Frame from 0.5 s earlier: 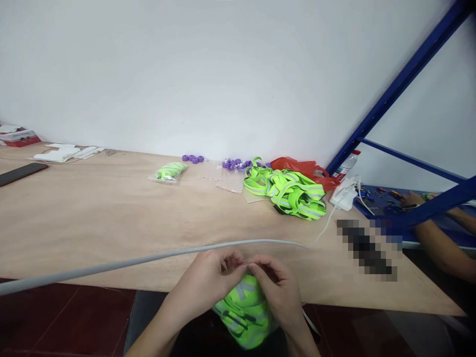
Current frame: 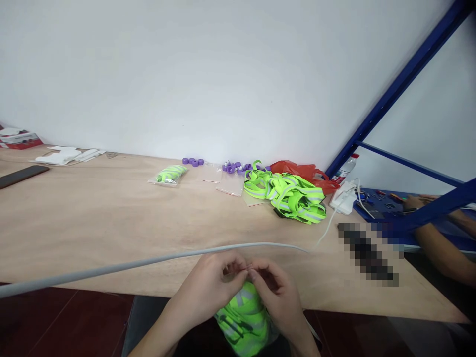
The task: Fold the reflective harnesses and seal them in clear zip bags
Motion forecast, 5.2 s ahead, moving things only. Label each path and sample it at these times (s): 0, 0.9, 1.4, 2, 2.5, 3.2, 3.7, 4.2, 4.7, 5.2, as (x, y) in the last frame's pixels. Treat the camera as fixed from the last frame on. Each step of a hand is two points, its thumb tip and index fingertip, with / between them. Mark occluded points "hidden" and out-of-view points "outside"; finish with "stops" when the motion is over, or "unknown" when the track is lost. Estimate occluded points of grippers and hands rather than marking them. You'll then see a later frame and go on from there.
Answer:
clear zip bag with folded green harness: (245, 318) (246, 314) (241, 314) (241, 315) (241, 316) (240, 265) (245, 243) (243, 246) (238, 246) (237, 247)
left hand: (246, 272)/(246, 279) (247, 274)/(244, 290) (245, 274)/(240, 283) (247, 271)/(241, 277) (245, 270)/(241, 273) (239, 228)/(235, 231) (231, 213)/(227, 216) (238, 217)/(240, 222) (226, 220)/(227, 227) (233, 223)/(233, 229)
right hand: (248, 268)/(245, 273) (254, 271)/(250, 276) (247, 268)/(242, 274) (246, 267)/(243, 273) (247, 266)/(245, 271) (246, 232)/(247, 235) (253, 218)/(252, 221) (240, 219)/(238, 223) (248, 223)/(247, 229) (243, 229)/(242, 231)

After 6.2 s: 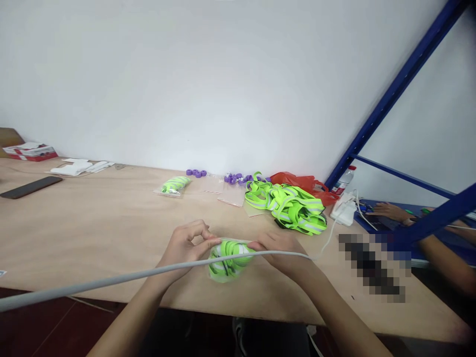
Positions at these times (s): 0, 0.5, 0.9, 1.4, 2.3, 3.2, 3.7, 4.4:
clear zip bag with folded green harness: (229, 260) (226, 265) (224, 268) (205, 265) (194, 222) (181, 187) (185, 183) (183, 183)
clear zip bag with folded green harness: (173, 185) (173, 185) (173, 185) (169, 181) (162, 181) stops
neon green reflective harness: hidden hidden hidden hidden hidden hidden (291, 207) (273, 213)
left hand: (218, 237)/(210, 245) (223, 248)/(219, 259) (207, 241)/(215, 211) (179, 196)/(178, 188) (204, 224)/(206, 210) (191, 186)/(187, 185) (192, 192)/(191, 183) (239, 230)/(251, 233)
right hand: (251, 241)/(262, 251) (247, 263)/(249, 264) (235, 277)/(224, 253) (232, 271)/(214, 261) (240, 246)/(236, 226) (266, 249)/(261, 240) (288, 231)/(282, 222) (250, 256)/(241, 252)

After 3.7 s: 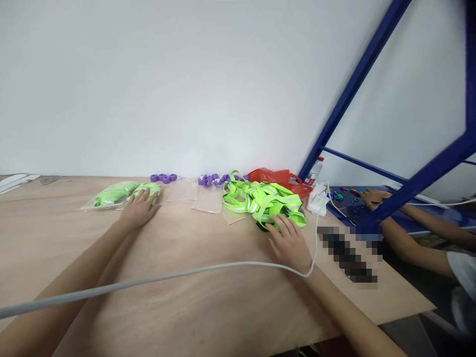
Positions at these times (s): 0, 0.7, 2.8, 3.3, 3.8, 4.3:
neon green reflective harness: (272, 209) (255, 224) (172, 244) (177, 278) (190, 282) (179, 292)
left hand: (159, 203)/(158, 193) (217, 254)/(232, 251) outside (51, 260)/(42, 276) (168, 284)/(174, 272) (128, 240)/(128, 256)
right hand: (272, 236)/(264, 227) (232, 287)/(220, 283) (270, 241)/(268, 244) (280, 270)/(283, 272) (270, 271)/(272, 262) (265, 249)/(267, 248)

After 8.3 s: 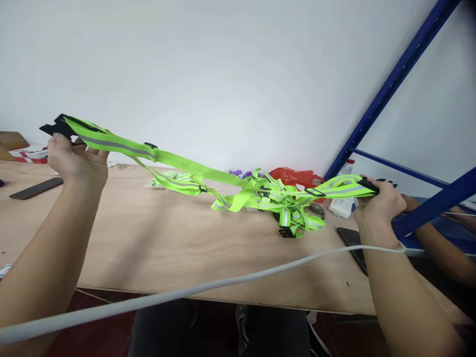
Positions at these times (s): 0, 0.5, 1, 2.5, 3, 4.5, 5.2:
neon green reflective harness: (227, 193) (228, 196) (224, 213) (220, 230) (216, 231) (215, 231) (212, 228)
left hand: (56, 123)/(70, 132) (89, 136)/(110, 138) (119, 221)/(116, 228) (231, 213)/(234, 206) (230, 207)/(229, 201) (212, 195)/(212, 200) (204, 194)/(204, 194)
right hand: (371, 183)/(377, 185) (371, 176)/(374, 181) (324, 248)/(327, 255) (227, 271)/(217, 264) (229, 297)/(218, 289) (226, 218)/(224, 202) (245, 200)/(250, 187)

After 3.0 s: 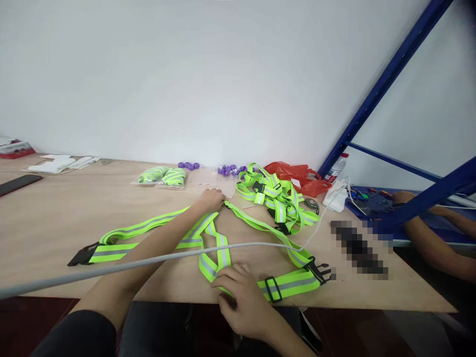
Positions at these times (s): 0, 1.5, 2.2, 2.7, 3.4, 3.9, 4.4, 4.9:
neon green reflective harness: (210, 230) (208, 230) (204, 229) (203, 251) (219, 258) (205, 240) (190, 202) (182, 166)
left hand: (225, 203)/(224, 197) (204, 193)/(205, 198) (194, 193)/(195, 192) (205, 201)/(215, 205) (181, 200)/(177, 205) (158, 137)/(171, 165) (195, 29)/(210, 77) outside/(34, 30)
right hand: (223, 299)/(211, 292) (220, 216)/(218, 200) (240, 197)/(245, 184) (214, 200)/(204, 181) (245, 223)/(231, 208) (243, 163)/(237, 159) (205, 196)/(227, 209) (311, 73)/(312, 111)

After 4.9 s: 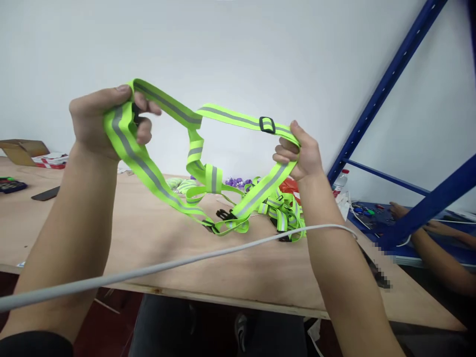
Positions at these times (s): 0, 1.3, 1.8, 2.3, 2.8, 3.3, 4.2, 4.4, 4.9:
neon green reflective harness: (205, 174) (211, 182) (217, 251) (238, 219) (237, 220) (232, 243) (227, 240) (225, 240) (223, 236)
left hand: (131, 93)/(142, 105) (72, 121)/(79, 126) unknown
right hand: (288, 118)/(294, 138) (341, 164)/(343, 178) (311, 220)/(325, 225) (300, 233)/(306, 232) (318, 273)/(323, 251) unknown

